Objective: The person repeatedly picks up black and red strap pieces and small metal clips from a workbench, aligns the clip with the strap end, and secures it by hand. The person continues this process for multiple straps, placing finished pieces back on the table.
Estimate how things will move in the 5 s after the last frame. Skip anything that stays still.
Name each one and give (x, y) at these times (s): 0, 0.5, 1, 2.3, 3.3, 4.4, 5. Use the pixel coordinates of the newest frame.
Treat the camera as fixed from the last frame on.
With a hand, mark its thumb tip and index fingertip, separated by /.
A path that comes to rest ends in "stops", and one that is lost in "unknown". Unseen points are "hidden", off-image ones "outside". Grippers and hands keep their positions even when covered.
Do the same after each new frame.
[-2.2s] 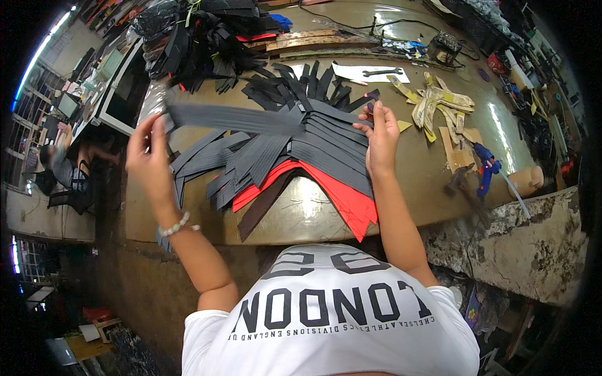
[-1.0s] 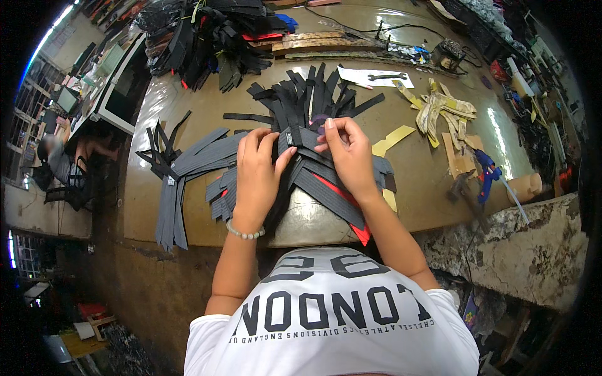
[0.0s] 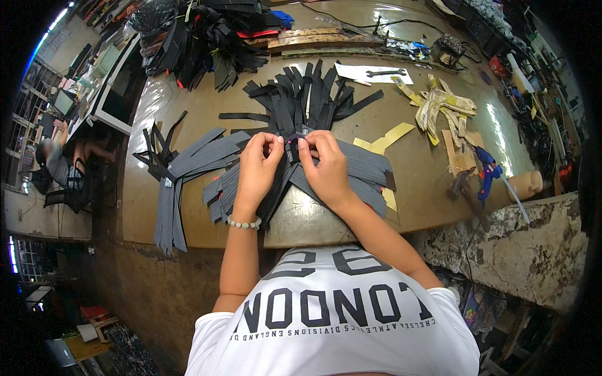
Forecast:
small purple thread snips: (296, 139) (318, 123) (336, 108) (298, 132) (325, 123) (295, 135) (312, 122)
grey V-shaped sandal strap: (293, 150) (295, 150) (289, 143) (161, 177) stops
grey V-shaped sandal strap: hidden hidden hidden hidden (294, 136) (290, 147) (301, 149)
left hand: (280, 140)/(276, 144) (322, 211)/(307, 203) (283, 154)/(279, 154) (268, 168)/(263, 166) (271, 151)/(258, 138) (283, 138)/(282, 143) (304, 162)/(291, 139)
right hand: (301, 144)/(306, 145) (326, 123)/(318, 132) (349, 109)/(336, 115) (304, 134)/(302, 140) (333, 125)/(328, 134) (299, 139)/(307, 139) (324, 119)/(318, 127)

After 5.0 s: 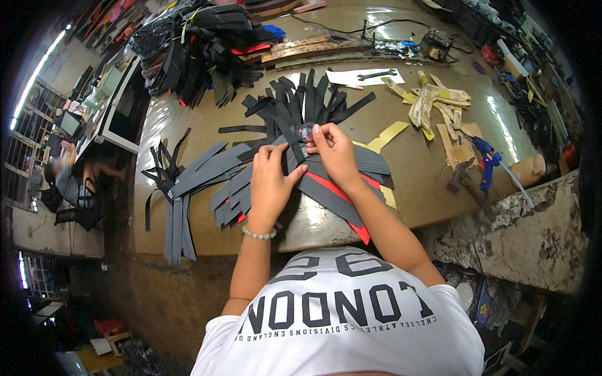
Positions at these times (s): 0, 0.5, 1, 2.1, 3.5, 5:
small purple thread snips: (308, 130) (298, 140) (291, 150) (294, 151) (311, 145) (308, 136)
grey V-shaped sandal strap: (298, 156) (290, 151) (286, 152) (289, 152) (296, 154) (170, 188)
left hand: (302, 168)/(288, 147) (290, 158)/(287, 161) (281, 162)/(276, 164) (284, 165)/(279, 164) (286, 146)/(285, 134) (295, 143)/(287, 148)
right hand: (318, 125)/(314, 133) (306, 136)/(304, 140) (296, 152)/(300, 151) (297, 155)/(302, 154) (316, 143)/(318, 144) (310, 139)/(311, 141)

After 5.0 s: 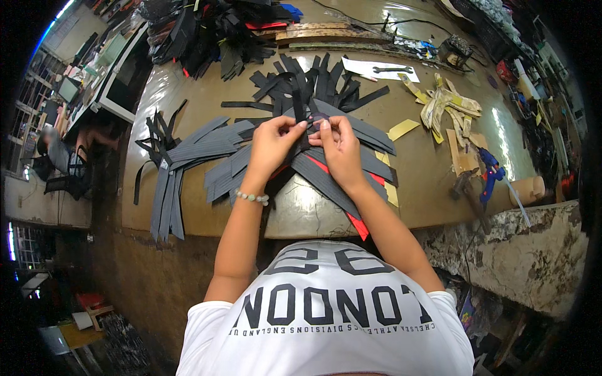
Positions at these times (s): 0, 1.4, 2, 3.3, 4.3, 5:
small purple thread snips: (317, 120) (347, 99) (297, 132) (336, 106) (341, 108) (317, 121)
grey V-shaped sandal strap: (304, 134) (297, 135) (295, 140) (160, 159) stops
grey V-shaped sandal strap: hidden hidden hidden hidden (301, 122) (303, 140)
left hand: (302, 126)/(292, 130) (298, 149)/(292, 134) (291, 148)/(287, 148) (291, 194)/(285, 187) (273, 123)/(263, 113) (298, 152)/(294, 133)
right hand: (320, 124)/(319, 126) (360, 103)/(350, 107) (302, 137)/(306, 138) (344, 112)/(336, 120) (351, 113)/(343, 121) (321, 127)/(320, 131)

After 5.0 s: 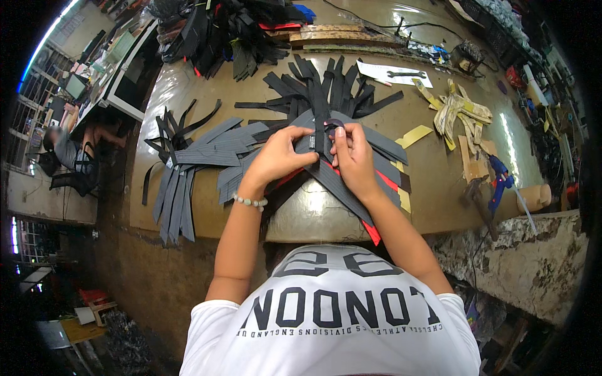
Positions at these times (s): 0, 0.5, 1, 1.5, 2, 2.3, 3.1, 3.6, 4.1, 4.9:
small purple thread snips: (333, 125) (320, 133) (320, 130) (336, 120) (307, 136) (305, 140) (340, 116) (372, 107) (357, 109) (334, 122)
grey V-shaped sandal strap: (318, 144) (312, 148) (311, 148) (312, 151) (305, 145) (302, 146) (315, 147) (280, 130) (173, 159) (173, 159)
grey V-shaped sandal strap: hidden hidden hidden hidden hidden hidden (322, 118) (322, 118) (322, 119) (317, 147)
left hand: (313, 156)/(309, 137) (305, 135)/(301, 138) (283, 128)/(281, 136) (308, 157)/(305, 145) (297, 147)/(295, 145) (291, 145)/(288, 146) (309, 193)/(300, 193) (267, 131)/(262, 119) (307, 129)/(294, 115) (309, 159)/(299, 141)
right hand: (337, 131)/(336, 135) (322, 139)/(329, 139) (322, 135)/(328, 138) (347, 121)/(342, 129) (314, 138)/(318, 142) (308, 142)/(315, 145) (349, 118)/(342, 124) (380, 113)/(372, 118) (368, 115)/(359, 121) (342, 124)/(338, 129)

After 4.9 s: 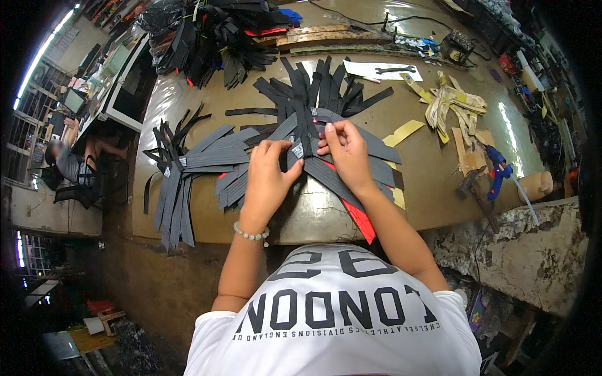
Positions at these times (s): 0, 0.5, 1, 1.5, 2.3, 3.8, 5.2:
small purple thread snips: (322, 123) (313, 132) (329, 120) (308, 138) (312, 129) (307, 138) (320, 139)
left hand: (300, 161)/(288, 145) (294, 136)/(292, 141) (307, 139)/(300, 130) (294, 135)/(290, 137) (295, 136)/(291, 138) (291, 137)/(290, 138) (307, 145)/(301, 144)
right hand: (329, 124)/(326, 130) (316, 136)/(321, 140) (333, 124)/(330, 129) (311, 143)/(317, 143) (315, 134)/(321, 137) (309, 143)/(316, 143) (320, 138)/(325, 143)

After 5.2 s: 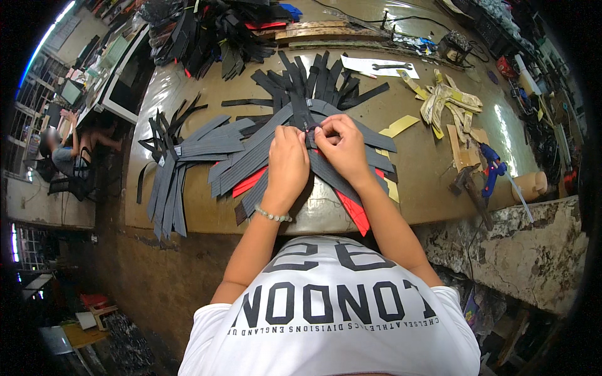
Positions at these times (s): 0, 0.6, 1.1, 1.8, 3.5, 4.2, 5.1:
small purple thread snips: (315, 131) (325, 113) (314, 109) (299, 139) (307, 124) (297, 138) (320, 129)
left hand: (302, 136)/(296, 135) (302, 160)/(293, 144) (299, 147)/(294, 139) (289, 146)/(288, 152) (294, 139)/(294, 143) (292, 145)/(291, 151) (309, 155)/(291, 145)
right hand: (316, 129)/(320, 135) (330, 115)/(327, 123) (332, 111)/(326, 119) (304, 143)/(311, 144) (312, 125)/(315, 128) (301, 144)/(307, 138) (328, 130)/(331, 131)

